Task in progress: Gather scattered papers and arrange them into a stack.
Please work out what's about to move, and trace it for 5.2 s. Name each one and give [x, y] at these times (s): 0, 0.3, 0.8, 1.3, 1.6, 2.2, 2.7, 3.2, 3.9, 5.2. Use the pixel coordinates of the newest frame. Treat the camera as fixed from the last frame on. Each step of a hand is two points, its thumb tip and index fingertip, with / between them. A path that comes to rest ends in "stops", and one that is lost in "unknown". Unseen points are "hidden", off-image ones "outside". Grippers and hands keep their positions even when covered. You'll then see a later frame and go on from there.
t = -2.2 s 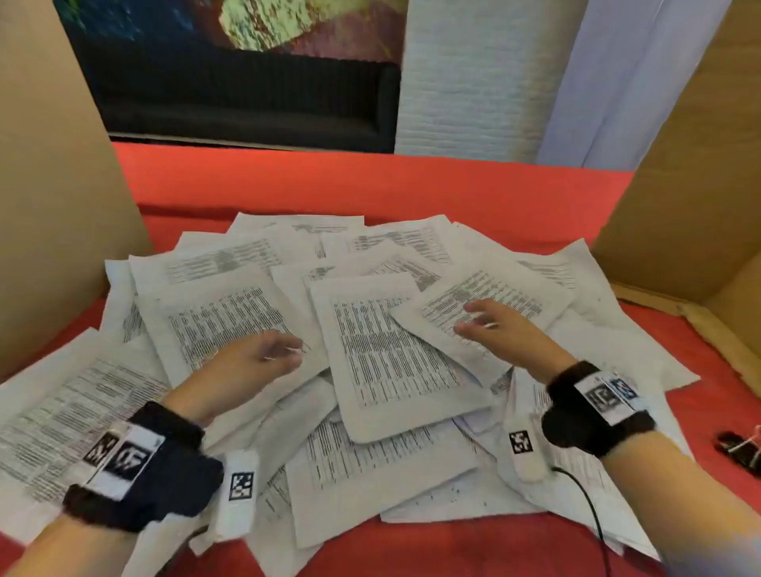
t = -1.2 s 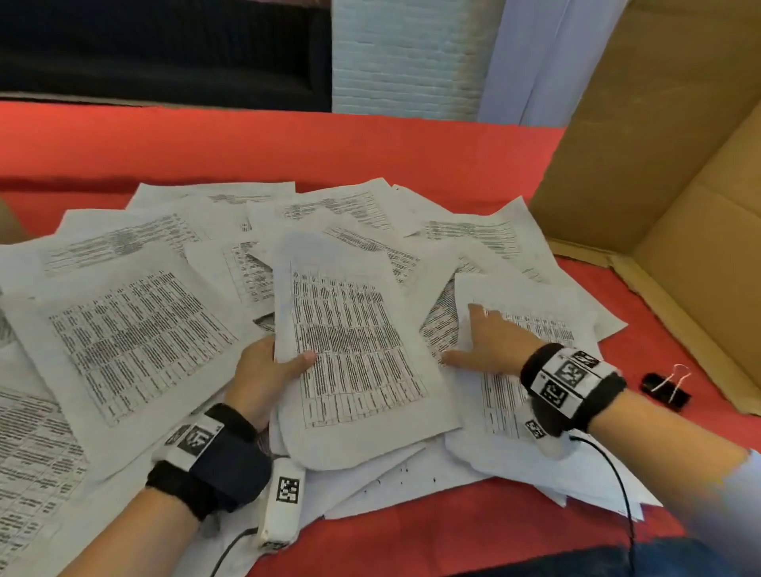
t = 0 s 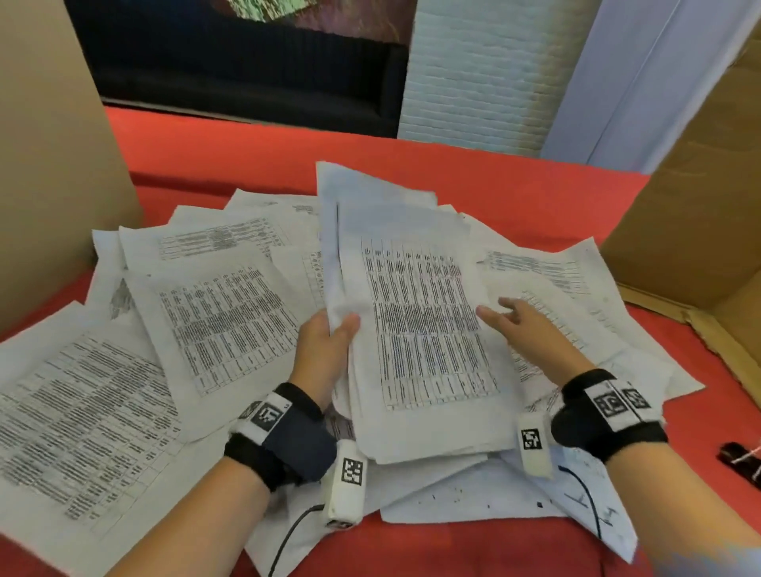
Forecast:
stack of printed papers: [419, 321] [311, 265] [241, 333] [315, 311] [336, 293] [334, 305] [332, 236] [345, 259] [356, 287] [352, 304]
printed sheet: [86, 428] [86, 428] [108, 416] [224, 374] [148, 312] hidden hidden hidden hidden hidden
small bunch of printed sheets: hidden hidden hidden hidden hidden [148, 302] [148, 302] [148, 302] [203, 303] [161, 20]
left hand: [354, 314]/[363, 311] [272, 282]/[277, 288] outside [177, 379]/[144, 346] [55, 256]/[52, 194] [281, 281]/[275, 291] [256, 241]/[260, 227] [283, 239]/[283, 230] [132, 281]/[72, 302] outside
right hand: [475, 305]/[494, 299] [352, 265]/[360, 248] [288, 314]/[298, 302] [361, 323]/[355, 311] [378, 319]/[370, 302] [402, 307]/[385, 311] [383, 272]/[385, 239] [365, 277]/[381, 249] [389, 308]/[389, 310] [389, 319]/[383, 313]

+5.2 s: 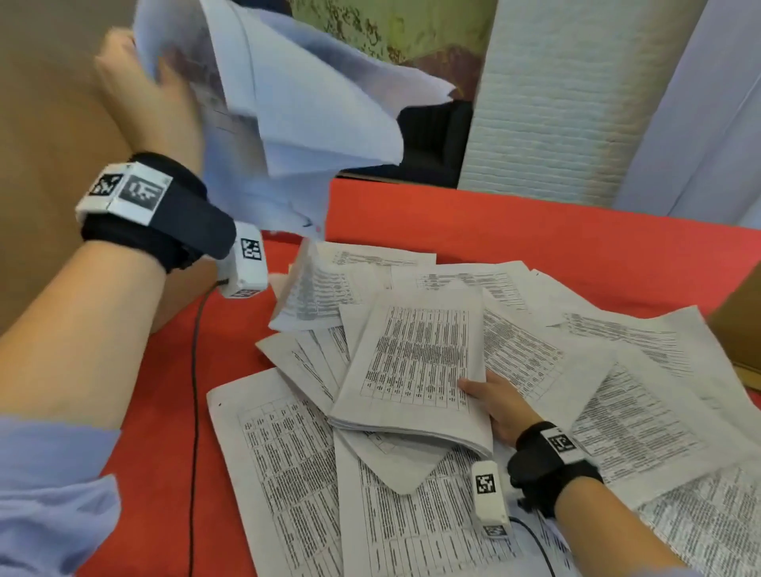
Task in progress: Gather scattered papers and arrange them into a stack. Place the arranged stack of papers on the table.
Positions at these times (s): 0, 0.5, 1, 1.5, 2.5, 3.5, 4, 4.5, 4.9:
stack of printed papers: [419, 363] [445, 404] [412, 367] [416, 382] [426, 334] [436, 288] [443, 314] [424, 294] [424, 324]
small bunch of printed sheets: [279, 113] [392, 318] hidden hidden hidden hidden hidden hidden hidden
left hand: [162, 60]/[160, 71] [324, 339]/[328, 344] [338, 373]/[337, 361] [338, 385]/[337, 377] [335, 309]/[332, 301] [343, 280]/[341, 280] [367, 266]/[351, 244] [364, 277]/[356, 269] [366, 288]/[356, 286]
right hand: [458, 384]/[451, 376] [469, 373]/[460, 364] [477, 373]/[468, 370] [468, 374]/[460, 365] [475, 368]/[462, 356] [461, 349]/[452, 332] [452, 306]/[458, 281] [444, 320]/[450, 301] [436, 341]/[441, 319]

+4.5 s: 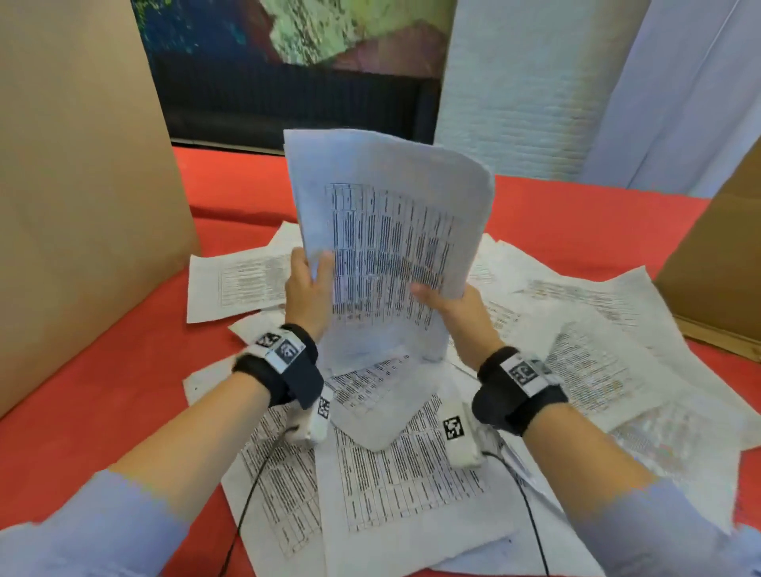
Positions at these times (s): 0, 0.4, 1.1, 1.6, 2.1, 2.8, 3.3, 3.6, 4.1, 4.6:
stack of printed papers: [383, 250] [387, 282] [458, 302] [456, 308] [477, 329] [514, 359] [514, 359] [514, 359] [482, 357] [460, 387]
loose bunch of printed sheets: hidden hidden [355, 340] [359, 314] [365, 227] [440, 145] [441, 315] [428, 340] [329, 184] [455, 276]
left hand: [332, 246]/[324, 240] [335, 259]/[325, 259] [308, 304]/[273, 317] [333, 324]/[317, 303] [304, 191]/[310, 157] [346, 35]/[344, 9] [373, 326]/[373, 311] [333, 309]/[325, 301] [234, 192]/[230, 199] [378, 242]/[370, 223]
right hand: [411, 285]/[415, 266] [404, 306]/[409, 285] [479, 334]/[462, 339] [482, 335]/[475, 332] [525, 355]/[522, 351] [505, 248]/[558, 201] [511, 325]/[506, 333] [580, 330]/[570, 336] [522, 352]/[526, 353] [516, 293]/[516, 301]

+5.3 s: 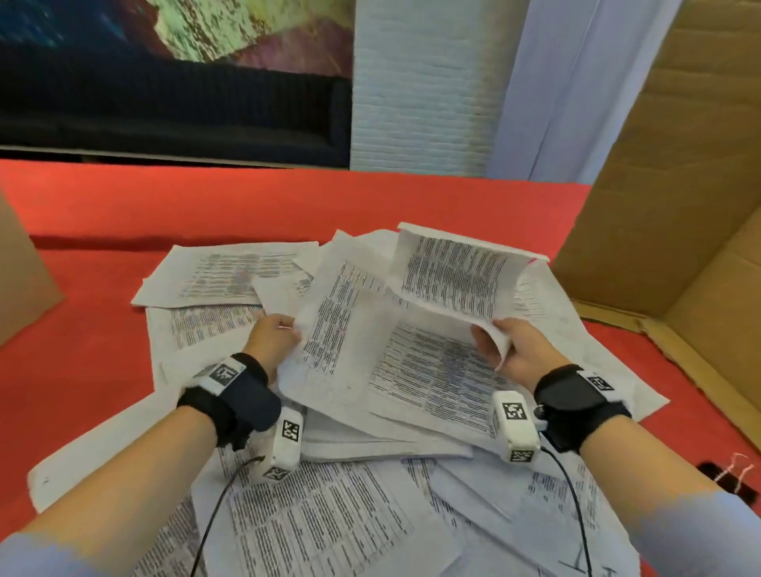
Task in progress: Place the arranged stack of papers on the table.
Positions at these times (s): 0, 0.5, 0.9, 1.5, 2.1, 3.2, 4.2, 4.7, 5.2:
stack of printed papers: [369, 434] [369, 434] [369, 434] [391, 379] [382, 366] [372, 356] stops
loose bunch of printed sheets: [404, 345] [384, 341] [408, 359] [466, 287] hidden hidden hidden hidden hidden
white paper sheet: hidden [379, 262] [379, 262] [379, 262] [379, 262] [429, 196] hidden hidden hidden
few printed table sheets: [297, 518] [297, 518] [297, 518] [297, 518] [297, 518] [297, 518] [282, 502] [305, 499] [280, 472]
left hand: [297, 337]/[305, 330] [334, 336]/[306, 316] [297, 351]/[327, 333] [323, 380]/[346, 366] [324, 357]/[317, 354] [373, 213]/[385, 196] [92, 435]/[32, 421] [186, 363]/[145, 360] [224, 419]/[198, 428]
right hand: [489, 320]/[481, 323] [416, 345]/[424, 338] [479, 338]/[484, 324] [523, 291]/[520, 282] [434, 370]/[435, 388] [398, 349]/[398, 322] [302, 399]/[292, 365] [257, 435]/[252, 390] [274, 424]/[272, 390]

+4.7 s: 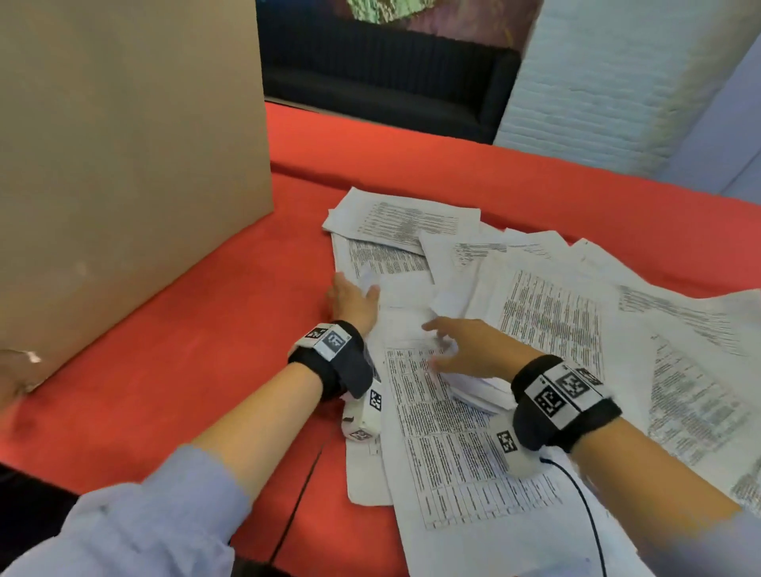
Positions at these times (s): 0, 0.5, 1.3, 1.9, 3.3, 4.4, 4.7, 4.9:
stack of printed papers: [541, 327] [541, 327] [541, 327] [558, 352] [539, 371] [549, 349] [537, 338] [541, 324]
few printed table sheets: [446, 434] [444, 401] [426, 247] hidden hidden hidden hidden hidden
printed sheet: [380, 262] [380, 262] [390, 274] [395, 280] [517, 249] hidden hidden hidden
printed sheet: hidden hidden hidden hidden [716, 286] [582, 342] hidden hidden
left hand: [377, 284]/[342, 273] [406, 339]/[394, 338] [392, 263]/[385, 253] [399, 262]/[351, 247] [463, 279]/[470, 278] [458, 322]/[466, 320] [489, 317]/[486, 317] [473, 316]/[468, 301]
right hand: [426, 364]/[422, 325] [447, 359]/[441, 331] [448, 303]/[446, 271] [623, 321]/[620, 336] outside [644, 365]/[637, 354] [564, 358]/[586, 338] [585, 345]/[579, 330]

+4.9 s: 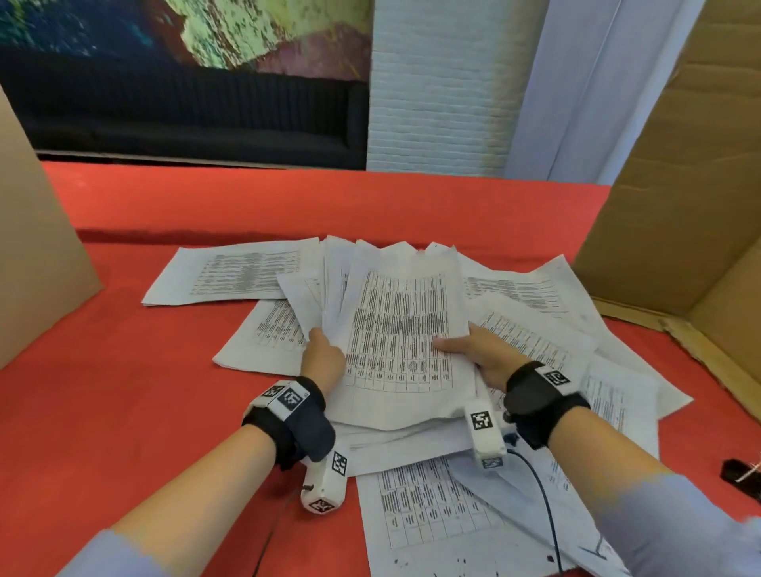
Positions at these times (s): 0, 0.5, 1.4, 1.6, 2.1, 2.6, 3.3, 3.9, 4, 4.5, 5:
stack of printed papers: [398, 335] [393, 176] [377, 221] [364, 261] [355, 332] [351, 360] [349, 363] [334, 397] [333, 408] [334, 399] [339, 210]
printed sheet: hidden hidden hidden hidden hidden hidden hidden [471, 204] [420, 281] [336, 386] hidden
left hand: [329, 349]/[326, 334] [288, 196]/[298, 192] [282, 216]/[268, 202] [290, 259]/[283, 252] [297, 262]/[289, 253] [315, 270]/[308, 257] [317, 276]/[308, 263] [265, 334]/[267, 337] [265, 339]/[268, 340] [282, 350]/[289, 338] [229, 176]/[208, 140]
right hand: [434, 346]/[430, 332] [420, 243]/[418, 208] [408, 211]/[413, 204] [384, 292]/[386, 277] [413, 285]/[407, 277] [420, 239]/[409, 227] [424, 257]/[426, 265] [530, 191]/[520, 198] [473, 243]/[476, 259] [370, 338]/[406, 332] [382, 208]/[382, 194]

